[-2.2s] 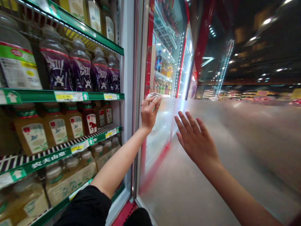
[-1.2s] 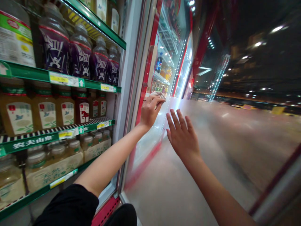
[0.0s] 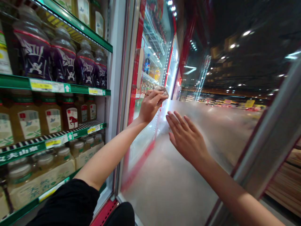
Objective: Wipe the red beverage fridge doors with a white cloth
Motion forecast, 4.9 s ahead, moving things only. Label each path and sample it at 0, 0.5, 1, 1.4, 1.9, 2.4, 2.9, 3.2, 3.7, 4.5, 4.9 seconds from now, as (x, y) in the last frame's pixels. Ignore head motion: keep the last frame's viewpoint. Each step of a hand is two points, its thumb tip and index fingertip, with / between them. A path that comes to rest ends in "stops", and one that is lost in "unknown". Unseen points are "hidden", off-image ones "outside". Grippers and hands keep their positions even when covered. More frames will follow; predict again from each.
white cloth: (161, 91) (166, 92) (172, 94) (179, 99) (185, 94) (190, 100) (197, 101) (207, 110) (208, 106) (231, 100) (229, 97)
glass fridge door: (188, 110) (187, 112) (183, 109) (180, 113) (179, 114) (179, 115) (181, 118) (182, 120) (182, 115) stops
left hand: (165, 100)/(167, 98) (169, 100)/(171, 98) (176, 103)/(179, 101) (184, 108)/(187, 107) (190, 103)/(192, 103) (195, 107)/(198, 107) (202, 109)/(206, 108) (212, 121)/(216, 119) (214, 115)/(217, 115) (231, 111)/(238, 109) (233, 108)/(237, 106)
right hand: (170, 131)/(167, 114) (195, 136)/(193, 117) (194, 137)/(193, 118) (194, 137)/(193, 118) (197, 138)/(194, 119) (237, 156)/(222, 138) (244, 165)/(228, 145) (249, 154)/(249, 132) (262, 128)/(297, 99) (267, 131)/outside (269, 133)/outside

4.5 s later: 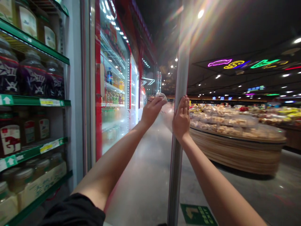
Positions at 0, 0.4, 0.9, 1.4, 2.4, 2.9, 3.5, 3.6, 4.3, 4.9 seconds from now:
white cloth: (161, 97) (160, 96) (165, 94) (168, 97) (168, 107) (168, 111) (155, 115) (149, 113) (134, 106) (128, 106)
glass fridge door: (140, 110) (139, 110) (140, 110) (139, 112) (140, 115) (140, 115) (137, 115) (137, 113) (134, 110) (133, 111)
left hand: (162, 104)/(166, 102) (162, 102)/(164, 100) (166, 101)/(169, 97) (169, 105)/(172, 102) (168, 115)/(172, 111) (167, 119)/(172, 115) (155, 123)/(160, 119) (149, 120)/(153, 117) (135, 111)/(138, 108) (128, 112)/(131, 109)
right hand: (177, 111)/(185, 98) (178, 111)/(182, 96) (178, 110)/(183, 95) (178, 112)/(181, 97) (176, 121)/(182, 107) (176, 123)/(180, 110) (171, 127)/(170, 110) (168, 127)/(165, 110) (146, 122)/(144, 107) (133, 125)/(133, 110)

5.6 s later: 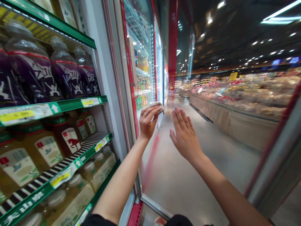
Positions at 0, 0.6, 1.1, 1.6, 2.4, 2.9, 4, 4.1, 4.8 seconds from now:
white cloth: (157, 106) (140, 103) (134, 104) (131, 110) (138, 118) (147, 115) (165, 114) (169, 111) (178, 120)
glass fridge door: (194, 104) (187, 103) (186, 104) (183, 108) (184, 111) (188, 106) (194, 106) (193, 106) (195, 108)
left hand: (159, 112)/(162, 108) (144, 108)/(144, 103) (136, 110)/(138, 105) (135, 113)/(136, 110) (142, 120)/(143, 117) (151, 119)/(152, 115) (169, 119)/(172, 115) (173, 117)/(176, 113) (180, 126)/(186, 122)
right hand: (171, 128)/(175, 111) (164, 129)/(166, 113) (164, 130)/(166, 114) (165, 130)/(164, 114) (171, 140)/(171, 123) (171, 139)/(171, 123) (188, 143)/(192, 127) (188, 143)/(193, 127) (203, 146)/(210, 131)

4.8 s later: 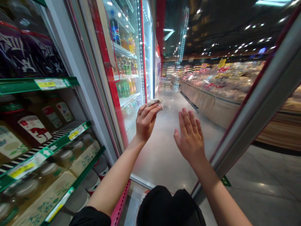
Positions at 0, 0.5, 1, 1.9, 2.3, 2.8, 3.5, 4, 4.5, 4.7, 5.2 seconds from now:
white cloth: (154, 104) (164, 106) (179, 107) (204, 110) (227, 98) (242, 95) (221, 114) (223, 120) (221, 120) (212, 115) (210, 109)
glass fridge door: (172, 91) (173, 93) (175, 93) (182, 92) (184, 90) (184, 90) (180, 92) (178, 94) (178, 97) (178, 99) (181, 104)
left hand: (157, 110)/(161, 106) (165, 111)/(171, 108) (180, 116)/(189, 111) (202, 119)/(215, 114) (224, 112)/(238, 103) (237, 110)/(250, 102) (217, 124)/(231, 119) (220, 133)/(232, 128) (219, 130)/(227, 126) (211, 124)/(219, 121) (209, 119)/(217, 115)
right hand: (177, 129)/(182, 113) (184, 130)/(191, 114) (197, 134)/(207, 118) (214, 140)/(229, 126) (224, 140)/(242, 125) (228, 142)/(247, 129) (229, 146)/(245, 133) (231, 147)/(249, 134) (225, 141)/(240, 130) (224, 139)/(239, 129) (222, 141)/(236, 132)

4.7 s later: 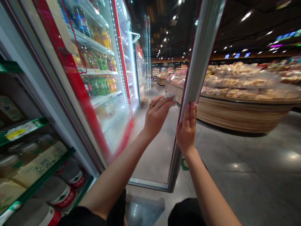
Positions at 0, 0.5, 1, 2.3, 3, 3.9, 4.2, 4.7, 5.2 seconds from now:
white cloth: (169, 97) (167, 91) (153, 93) (123, 94) (117, 102) (109, 99) (101, 105) (92, 102) (84, 104)
glass fridge door: (137, 83) (140, 88) (140, 89) (135, 92) (134, 93) (133, 93) (134, 93) (133, 92) (133, 90)
left hand: (169, 106)/(176, 102) (167, 101)/(173, 96) (152, 103)/(159, 96) (124, 103)/(128, 97) (117, 108)/(121, 103) (111, 106)/(115, 102) (104, 109)/(107, 104) (96, 106)/(97, 101) (90, 107)/(91, 103)
right hand: (184, 120)/(189, 105) (182, 123)/(187, 109) (170, 120)/(177, 107) (149, 125)/(150, 114) (138, 128)/(136, 117) stops

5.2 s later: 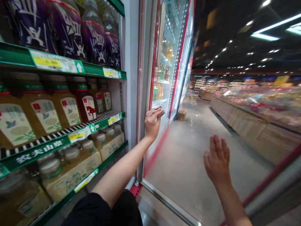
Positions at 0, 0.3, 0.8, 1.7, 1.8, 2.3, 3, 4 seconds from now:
white cloth: (157, 110) (150, 106) (150, 114) (153, 117) (153, 117) (156, 121) (157, 122) (164, 125)
glass fridge door: (209, 107) (210, 105) (203, 108) (189, 115) stops
left hand: (160, 113)/(163, 110) (155, 111)/(157, 107) (153, 117)/(156, 113) (155, 119)/(151, 112) (155, 119)/(149, 111) (156, 125)/(155, 118) (147, 126)/(151, 120) (158, 132)/(161, 120)
right hand: (204, 149)/(212, 139) (205, 149)/(212, 138) (202, 149)/(210, 138) (167, 131)/(157, 122) (162, 126)/(153, 119) (160, 124)/(157, 123) (160, 124)/(156, 119) (168, 131)/(164, 122)

